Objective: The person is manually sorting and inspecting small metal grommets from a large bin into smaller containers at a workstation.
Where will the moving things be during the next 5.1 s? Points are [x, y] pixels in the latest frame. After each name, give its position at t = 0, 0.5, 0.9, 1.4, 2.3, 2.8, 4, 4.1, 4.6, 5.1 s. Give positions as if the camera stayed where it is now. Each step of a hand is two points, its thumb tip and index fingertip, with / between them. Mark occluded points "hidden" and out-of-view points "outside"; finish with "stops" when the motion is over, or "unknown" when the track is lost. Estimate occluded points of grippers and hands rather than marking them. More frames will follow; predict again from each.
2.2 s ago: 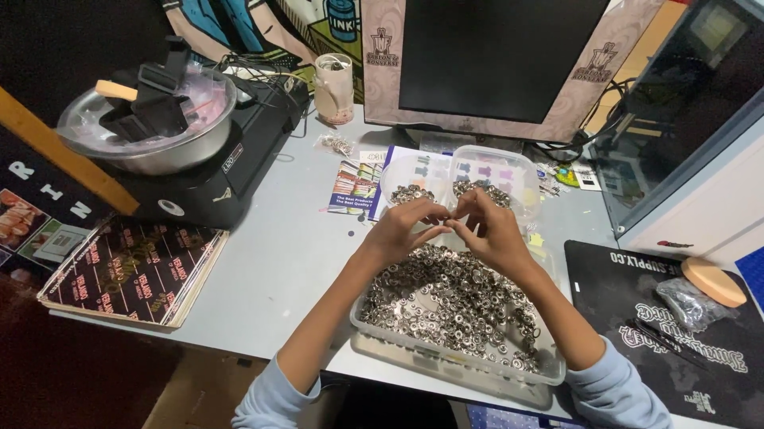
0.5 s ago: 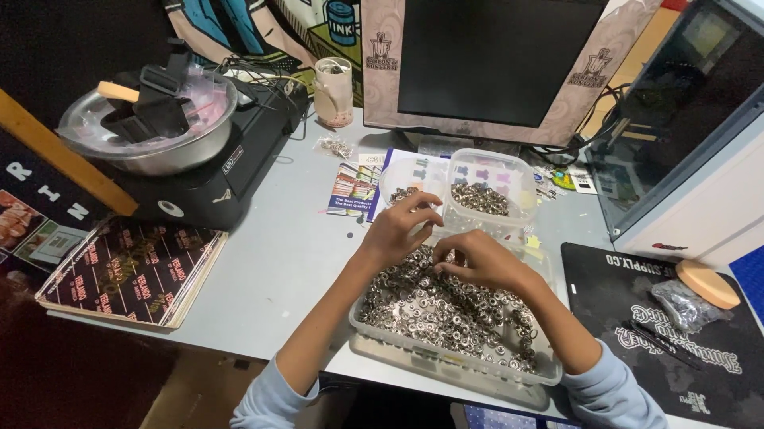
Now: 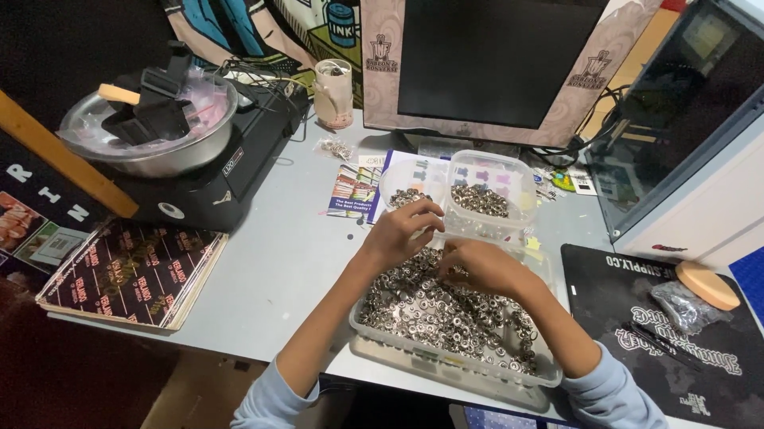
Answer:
small silver metal grommet: [441, 275] [440, 244] [446, 229] [480, 202] [483, 194] hidden hidden hidden hidden hidden
small silver metal grommet: hidden hidden hidden hidden hidden [475, 289] [476, 210] [490, 200] hidden hidden
small silver metal grommet: hidden hidden hidden hidden hidden hidden hidden hidden [441, 275] [446, 250]
left hand: [431, 228]/[435, 232] [432, 233]/[443, 229] [438, 235]/[451, 214] [435, 233]/[437, 224] [440, 238]/[442, 223] [441, 246]/[444, 239] [438, 247]/[445, 242] [438, 249]/[443, 244] [435, 249]/[443, 242] [442, 253]/[447, 248]
right hand: [451, 282]/[437, 276] [445, 253]/[439, 248] [453, 232]/[449, 226] [482, 212]/[473, 195] [485, 204]/[481, 195] [473, 288]/[468, 279] [476, 214]/[473, 205] [487, 204]/[487, 194] [456, 280]/[446, 275] [459, 262]/[446, 255]

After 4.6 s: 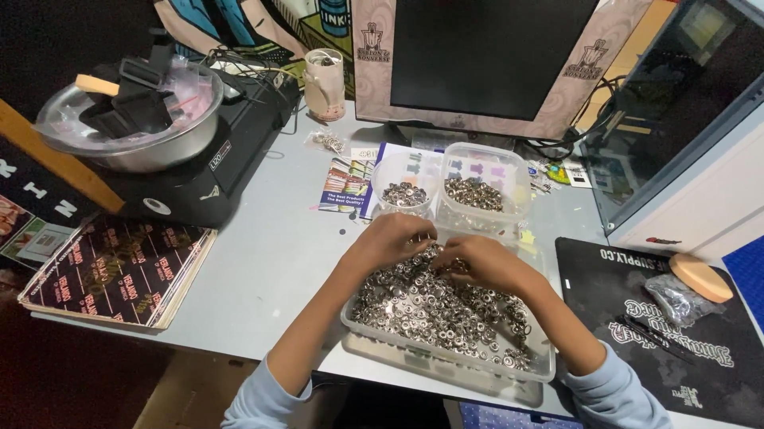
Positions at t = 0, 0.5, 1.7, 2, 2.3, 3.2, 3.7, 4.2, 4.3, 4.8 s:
small silver metal grommet: [434, 271] [439, 245] [443, 241] [444, 241] [445, 241] [444, 241] [448, 243] [478, 203] hidden hidden
left hand: [428, 245]/[436, 237] [435, 248]/[441, 243] [436, 249]/[440, 243] [437, 246]/[442, 242] [436, 245]/[442, 241] [436, 246]/[440, 243] [433, 243]/[431, 241] [407, 202]/[408, 203] [400, 197]/[398, 197] [406, 194]/[411, 180]
right hand: [449, 276]/[440, 270] [452, 258]/[439, 251] [450, 241]/[442, 237] [453, 241]/[445, 238] [452, 240]/[446, 239] [452, 242]/[446, 240] [452, 246]/[445, 240] [477, 211]/[471, 195] [468, 220]/[462, 210] [445, 290]/[443, 282]

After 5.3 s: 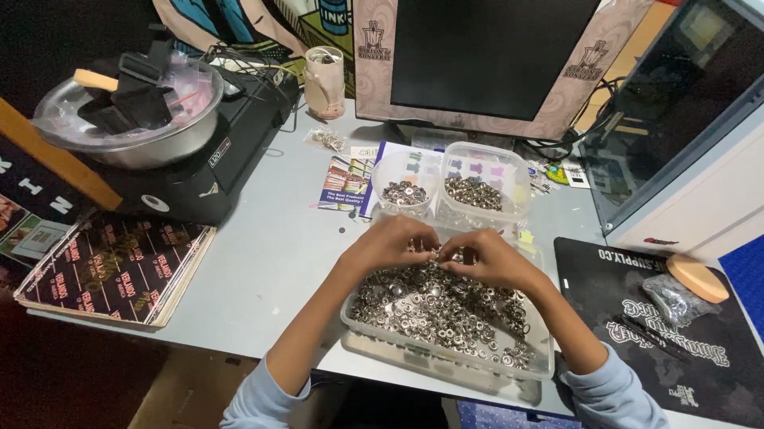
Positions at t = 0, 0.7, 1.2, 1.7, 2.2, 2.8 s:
small silver metal grommet: [436, 256] [439, 246] [486, 202] hidden hidden hidden
small silver metal grommet: hidden hidden hidden [449, 280] [433, 243] [454, 230]
left hand: [433, 256]/[435, 251] [436, 251]/[438, 240] [418, 272]/[423, 261] [425, 270]/[429, 265] [430, 239]/[434, 233] [427, 230]/[434, 218]
right hand: [445, 269]/[436, 260] [447, 248]/[441, 243] [487, 207]/[486, 189] [448, 284]/[442, 269] [443, 252]/[432, 249] [455, 233]/[453, 228]

